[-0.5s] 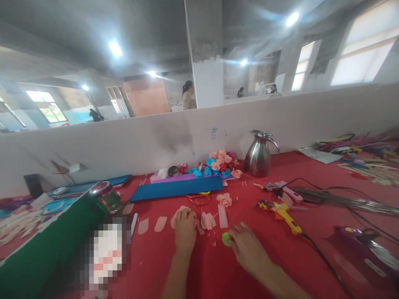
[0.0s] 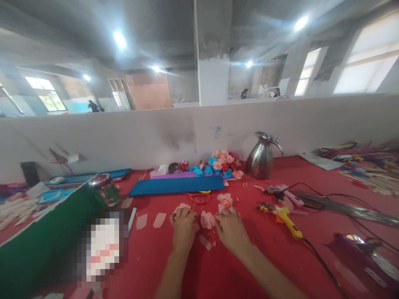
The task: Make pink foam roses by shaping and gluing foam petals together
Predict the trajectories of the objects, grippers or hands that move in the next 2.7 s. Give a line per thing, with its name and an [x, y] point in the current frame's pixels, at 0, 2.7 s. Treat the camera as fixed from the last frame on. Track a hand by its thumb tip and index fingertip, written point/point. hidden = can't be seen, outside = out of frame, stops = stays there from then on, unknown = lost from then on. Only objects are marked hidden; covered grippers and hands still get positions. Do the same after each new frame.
left hand: [194, 222]/[198, 218] [216, 220]/[215, 222]

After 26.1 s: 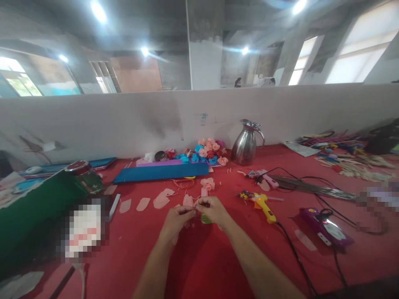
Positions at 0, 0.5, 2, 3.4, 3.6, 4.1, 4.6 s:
left hand: [198, 211]/[198, 212] [197, 211]/[195, 213] [191, 205]/[190, 206] stops

